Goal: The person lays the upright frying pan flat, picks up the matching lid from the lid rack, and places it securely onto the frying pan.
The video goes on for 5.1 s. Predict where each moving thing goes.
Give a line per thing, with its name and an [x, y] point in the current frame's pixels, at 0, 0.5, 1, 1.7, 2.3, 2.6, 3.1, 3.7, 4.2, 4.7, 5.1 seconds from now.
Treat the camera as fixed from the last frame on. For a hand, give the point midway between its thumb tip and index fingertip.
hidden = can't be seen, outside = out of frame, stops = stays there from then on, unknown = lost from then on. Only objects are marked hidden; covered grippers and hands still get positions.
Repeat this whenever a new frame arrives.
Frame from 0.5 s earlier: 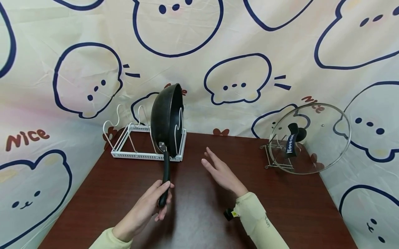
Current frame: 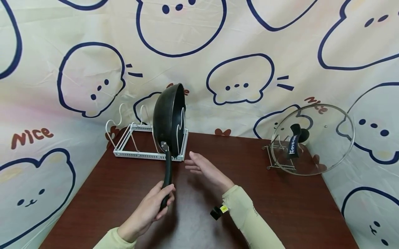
right hand: [185, 154] [161, 157] [155, 156] [155, 157] [157, 159] [157, 160] [157, 161] [156, 162] [155, 160] stops

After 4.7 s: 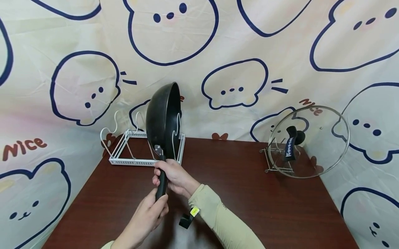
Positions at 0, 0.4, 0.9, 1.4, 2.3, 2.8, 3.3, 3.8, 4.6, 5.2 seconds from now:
black frying pan: [164, 123] [163, 121] [162, 116] [162, 109] [161, 99] [162, 94] [170, 95] [179, 100] [188, 112] [192, 120]
left hand: [163, 198] [163, 198] [162, 197] [161, 196] [160, 195] [160, 195] [165, 196] [172, 197] [181, 200] [186, 202]
right hand: [150, 165] [149, 164] [148, 162] [147, 159] [145, 154] [144, 152] [151, 155] [161, 156] [171, 162] [175, 164]

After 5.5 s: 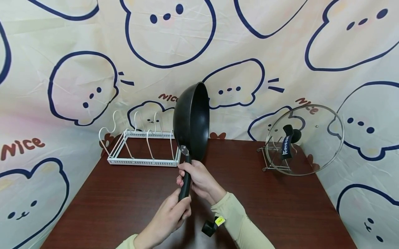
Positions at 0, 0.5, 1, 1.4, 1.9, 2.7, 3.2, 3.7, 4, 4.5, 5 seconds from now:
black frying pan: [191, 123] [194, 128] [197, 131] [200, 133] [205, 135] [207, 136] [209, 136] [210, 137] [211, 138] stops
left hand: [186, 201] [189, 201] [191, 202] [193, 202] [195, 202] [196, 203] [196, 203] [196, 203] stops
right hand: [175, 165] [179, 169] [182, 170] [184, 171] [186, 170] [188, 169] [190, 168] [191, 169] stops

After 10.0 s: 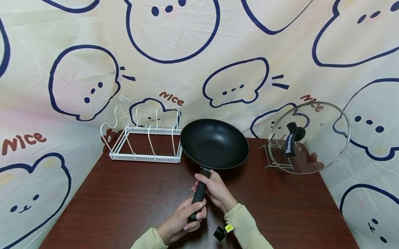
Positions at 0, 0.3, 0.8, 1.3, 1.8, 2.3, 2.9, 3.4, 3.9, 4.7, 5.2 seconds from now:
left hand: [200, 206] [200, 206] [198, 209] [197, 211] [196, 213] [196, 214] [197, 214] [197, 215] [198, 215] [199, 210] [200, 211]
right hand: [194, 174] [194, 174] [193, 176] [192, 177] [192, 179] [192, 179] [191, 181] [192, 180] [193, 179] [216, 167] [257, 132]

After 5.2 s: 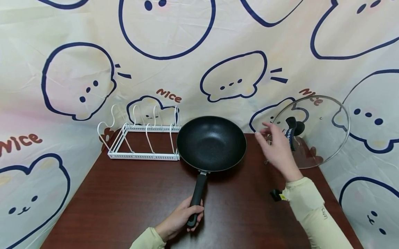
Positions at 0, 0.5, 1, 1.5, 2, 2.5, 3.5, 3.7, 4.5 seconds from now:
right hand: [255, 128] [279, 119] [291, 121] [292, 129] [290, 128] [285, 128] stops

